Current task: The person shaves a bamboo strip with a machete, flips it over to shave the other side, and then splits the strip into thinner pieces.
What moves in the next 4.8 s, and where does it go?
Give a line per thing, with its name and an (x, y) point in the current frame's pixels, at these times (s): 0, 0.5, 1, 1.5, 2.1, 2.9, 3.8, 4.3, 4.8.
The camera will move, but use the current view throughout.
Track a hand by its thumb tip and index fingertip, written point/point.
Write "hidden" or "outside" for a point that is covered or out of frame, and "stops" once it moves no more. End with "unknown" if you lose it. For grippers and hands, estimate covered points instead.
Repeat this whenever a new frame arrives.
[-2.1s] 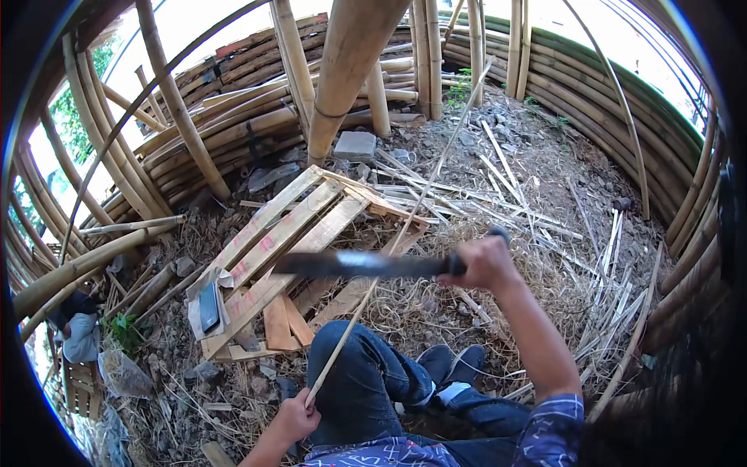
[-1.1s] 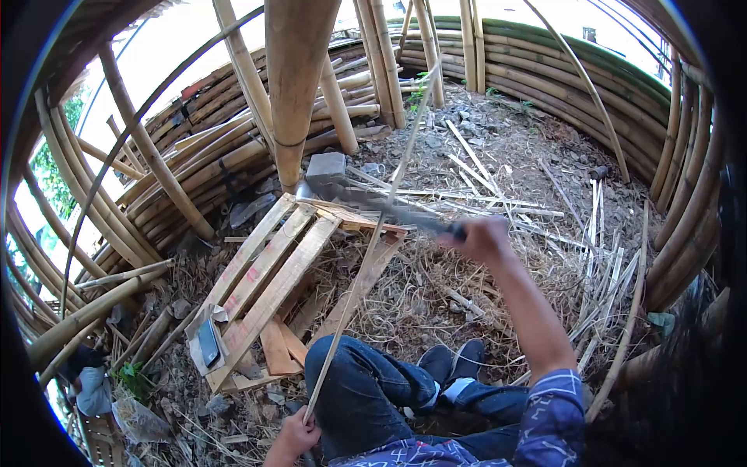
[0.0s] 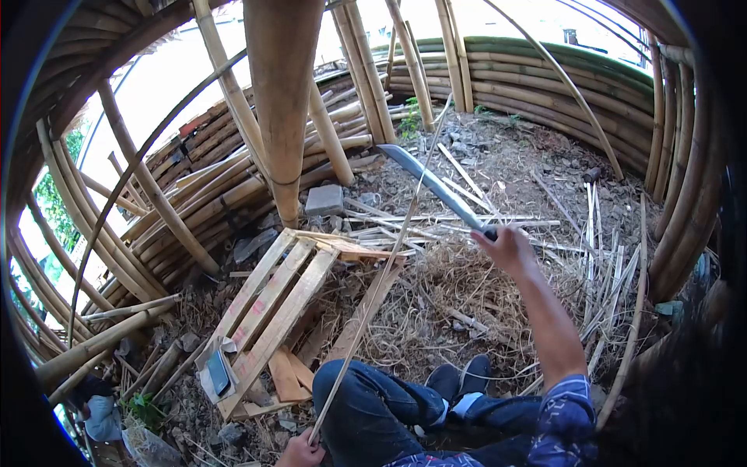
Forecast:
machete with dark handle: (441, 190) (382, 329) (460, 199) (463, 222) (387, 343) (389, 326) (431, 303) (481, 255) (516, 239)
long thin bamboo strip: (391, 257) (397, 265) (409, 282) (413, 283) (419, 276) (415, 278) (405, 288) (404, 305) (403, 316)
left hand: (320, 447)/(323, 433) (316, 448)/(310, 444) (304, 443)/(301, 440) (299, 443)/(293, 441) (299, 441)/(294, 439) (295, 440)/(293, 434) (281, 441)/(281, 434) (270, 442)/(268, 435) (268, 439)/(269, 429)
right hand: (472, 234)/(493, 247) (434, 331)/(462, 309) (478, 241)/(497, 259) (476, 273)/(488, 290) (434, 338)/(457, 316) (431, 347)/(453, 340) (471, 321)/(490, 313) (504, 286)/(523, 293) (524, 259)/(541, 272)

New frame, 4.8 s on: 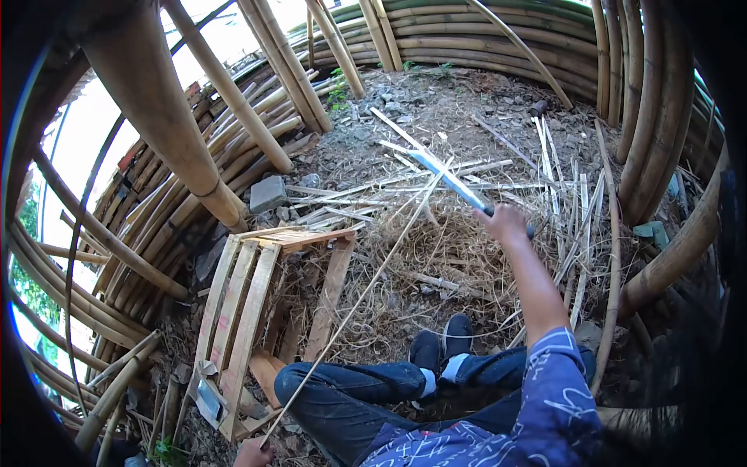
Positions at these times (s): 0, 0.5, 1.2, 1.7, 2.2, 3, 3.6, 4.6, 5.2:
machete with dark handle: (461, 189) (459, 202) (448, 249) (418, 277) (433, 270) (443, 296) (388, 321) (369, 337) (395, 301)
long thin bamboo strip: (364, 294) (367, 309) (363, 344) (342, 370) (332, 381) (327, 382) (330, 372) stops
left hand: (272, 450)/(270, 441) (270, 447)/(263, 444) (264, 462)/(255, 460) (242, 463)/outside outside outside outside outside outside
right hand: (474, 209)/(497, 218) (477, 236)/(492, 256) (466, 273)/(483, 285) (441, 304)/(461, 311) (457, 288)/(480, 287) (447, 302)/(461, 321) (421, 337)/(447, 330) (402, 345)/(429, 332) (426, 316)/(452, 306)

